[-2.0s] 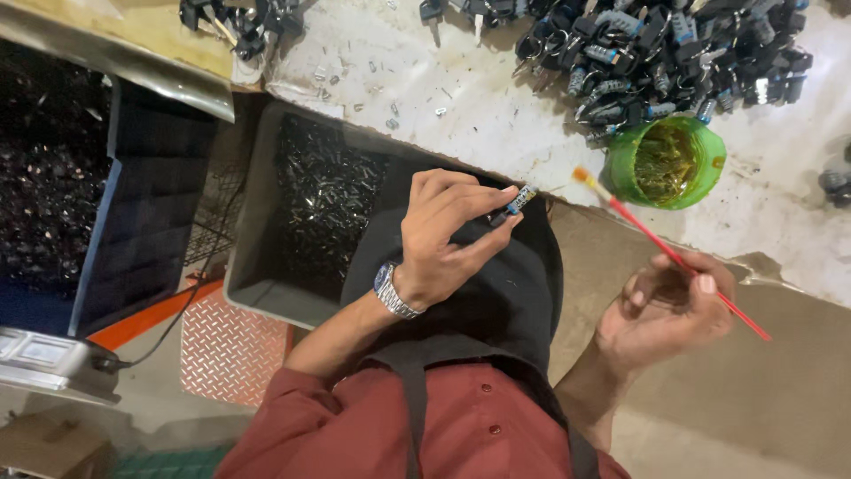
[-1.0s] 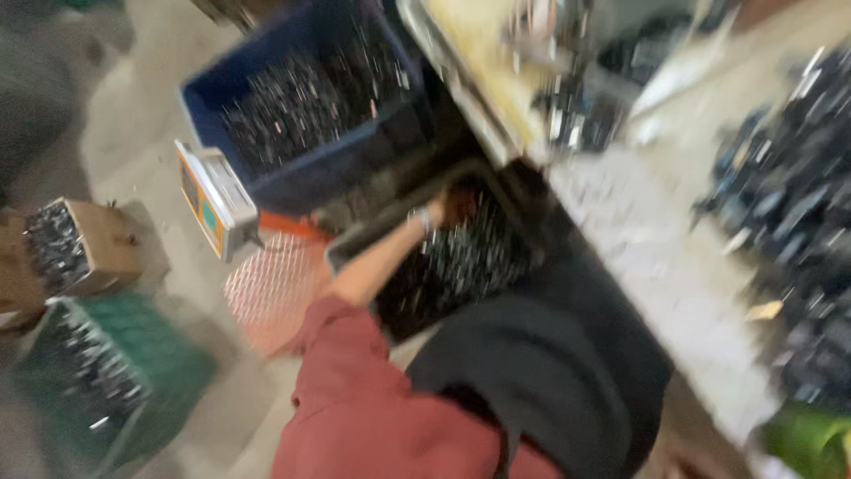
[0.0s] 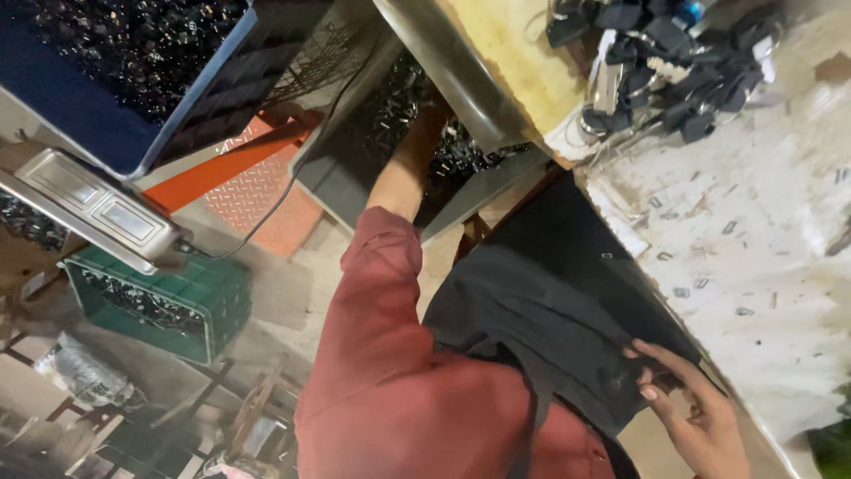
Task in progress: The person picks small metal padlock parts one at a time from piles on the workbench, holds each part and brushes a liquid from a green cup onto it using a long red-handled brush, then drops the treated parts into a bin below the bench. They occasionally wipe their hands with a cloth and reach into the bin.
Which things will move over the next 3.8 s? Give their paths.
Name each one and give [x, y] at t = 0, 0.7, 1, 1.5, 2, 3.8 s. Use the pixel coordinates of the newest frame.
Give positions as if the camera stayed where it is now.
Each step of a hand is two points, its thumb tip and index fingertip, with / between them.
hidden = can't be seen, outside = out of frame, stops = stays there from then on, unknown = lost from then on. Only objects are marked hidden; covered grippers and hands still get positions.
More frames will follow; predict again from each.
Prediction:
left hand: [483, 85]/[470, 55] [484, 69]/[470, 33] [524, 129]/[528, 96] [488, 174]/[493, 150] [491, 72]/[490, 38] unknown
right hand: [641, 389]/[643, 346] [660, 382]/[661, 354] [649, 369]/[651, 340] [662, 385]/[665, 355] [643, 395]/[648, 364] outside

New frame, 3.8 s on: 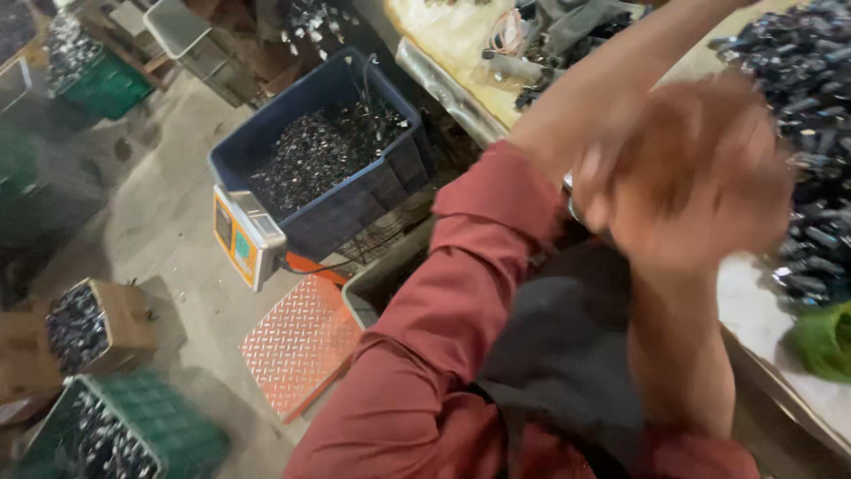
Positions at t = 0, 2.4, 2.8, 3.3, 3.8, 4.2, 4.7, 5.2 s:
small lock cylinder with key: hidden hidden hidden hidden hidden hidden [722, 310] [717, 347]
right hand: [741, 135]/[644, 136] [668, 299]/[726, 266] [688, 310]/[711, 278] [677, 306]/[715, 279] [717, 304]/[729, 282] [702, 318]/[717, 309] [731, 354]/[744, 350] [716, 359]/[734, 361]

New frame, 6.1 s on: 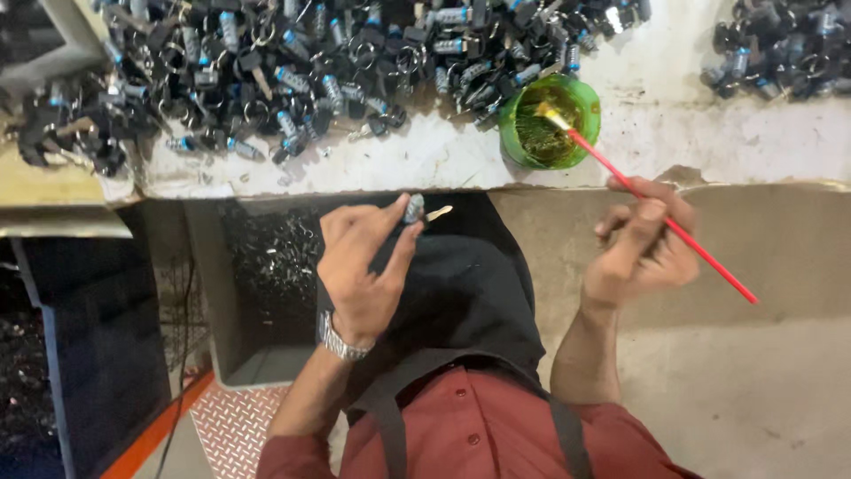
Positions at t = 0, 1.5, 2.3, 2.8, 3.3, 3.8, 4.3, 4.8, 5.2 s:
red-handled brush: [649, 204] [630, 175] stops
gray cloth: [21, 29] [21, 29] outside [359, 165] [390, 190] [163, 149] outside stops
small lock cylinder with key: [416, 210] [247, 269] hidden hidden hidden hidden hidden hidden hidden
left hand: [418, 224]/[407, 196] [259, 241]/[235, 223] [79, 103]/outside [364, 224]/[346, 168] [353, 259]/[339, 251] [177, 177]/[78, 171] [243, 133]/[231, 84] [289, 169]/[297, 142] [315, 179]/[319, 155]
right hand: [663, 200]/[644, 184] [594, 159]/[588, 156] [319, 210]/[308, 80] [322, 185]/[331, 172] [411, 187]/[399, 124] [334, 313]/[311, 185] [573, 203]/[505, 139] [525, 288]/[471, 252] [595, 205]/[593, 185]

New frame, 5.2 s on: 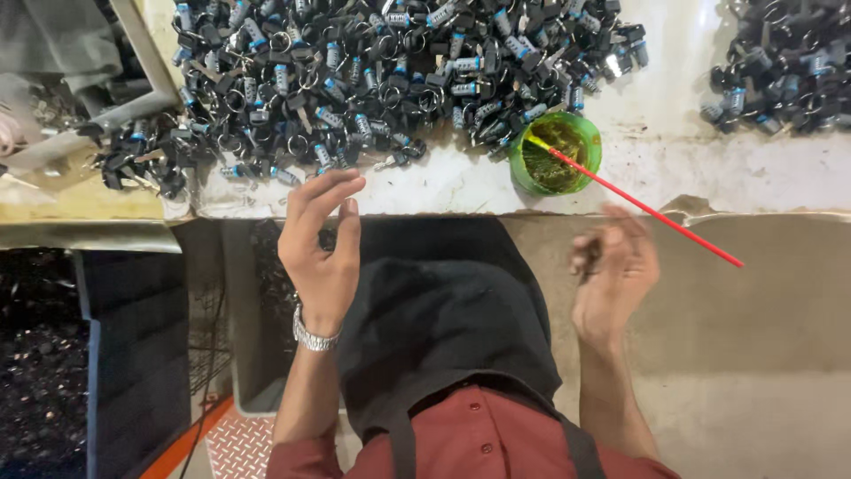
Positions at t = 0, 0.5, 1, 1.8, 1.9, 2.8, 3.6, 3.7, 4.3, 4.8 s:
red-handled brush: [634, 201] [715, 216] [763, 210] [726, 158] [718, 161] [705, 165] [765, 186] [739, 182] [737, 199] [703, 203]
green cup: [556, 153] [559, 153] [581, 145] [583, 150] [581, 151] [576, 160] stops
left hand: [353, 204]/[358, 183] [567, 214]/[517, 118] [520, 187]/[495, 56] [579, 227]/[522, 105] [578, 214]/[512, 102] [557, 219]/[519, 101] [558, 219]/[526, 101] stops
right hand: [607, 230]/[605, 212] [765, 239]/[721, 223] [817, 236]/[799, 213] [753, 158]/[724, 162] [741, 161]/[713, 164] [760, 169]/[737, 169] [794, 191]/[769, 184] [782, 189]/[759, 180] [771, 216]/[748, 202] [757, 214]/[734, 204]

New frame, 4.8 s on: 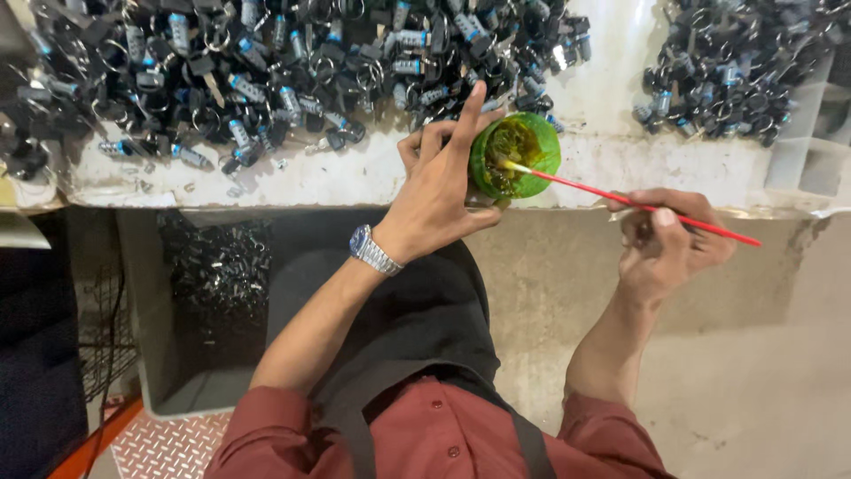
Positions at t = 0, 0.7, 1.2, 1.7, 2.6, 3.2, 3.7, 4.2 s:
red-handled brush: [630, 204] [678, 196] [689, 182] [663, 176] [680, 203] [639, 227] [647, 245] [677, 199]
right hand: [675, 217]/[656, 205] [709, 205]/[688, 194] [716, 185]/[695, 176] [703, 179]/[681, 172] [710, 201]/[691, 196] [664, 230]/[647, 224] [674, 238]/[650, 234] [709, 203]/[683, 197]

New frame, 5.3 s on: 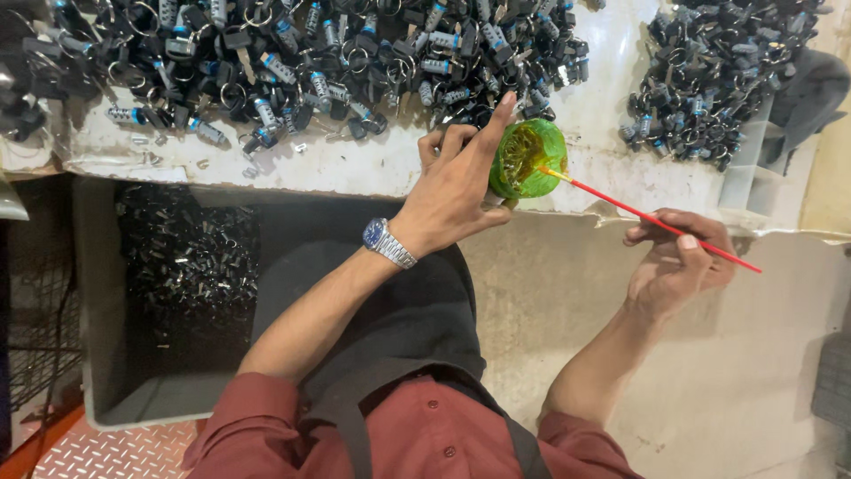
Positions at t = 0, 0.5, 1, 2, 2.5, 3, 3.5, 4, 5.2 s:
red-handled brush: [649, 220] [672, 238] [631, 234] [623, 236] [617, 230] [612, 232] [632, 252] [608, 245] [591, 213]
right hand: [692, 239]/[678, 223] [712, 261]/[698, 247] [667, 260]/[654, 245] [655, 263]/[652, 256] [650, 259]/[650, 251] [646, 267]/[642, 259] [663, 284]/[660, 274] [639, 270]/[637, 261] [626, 242]/[616, 226]

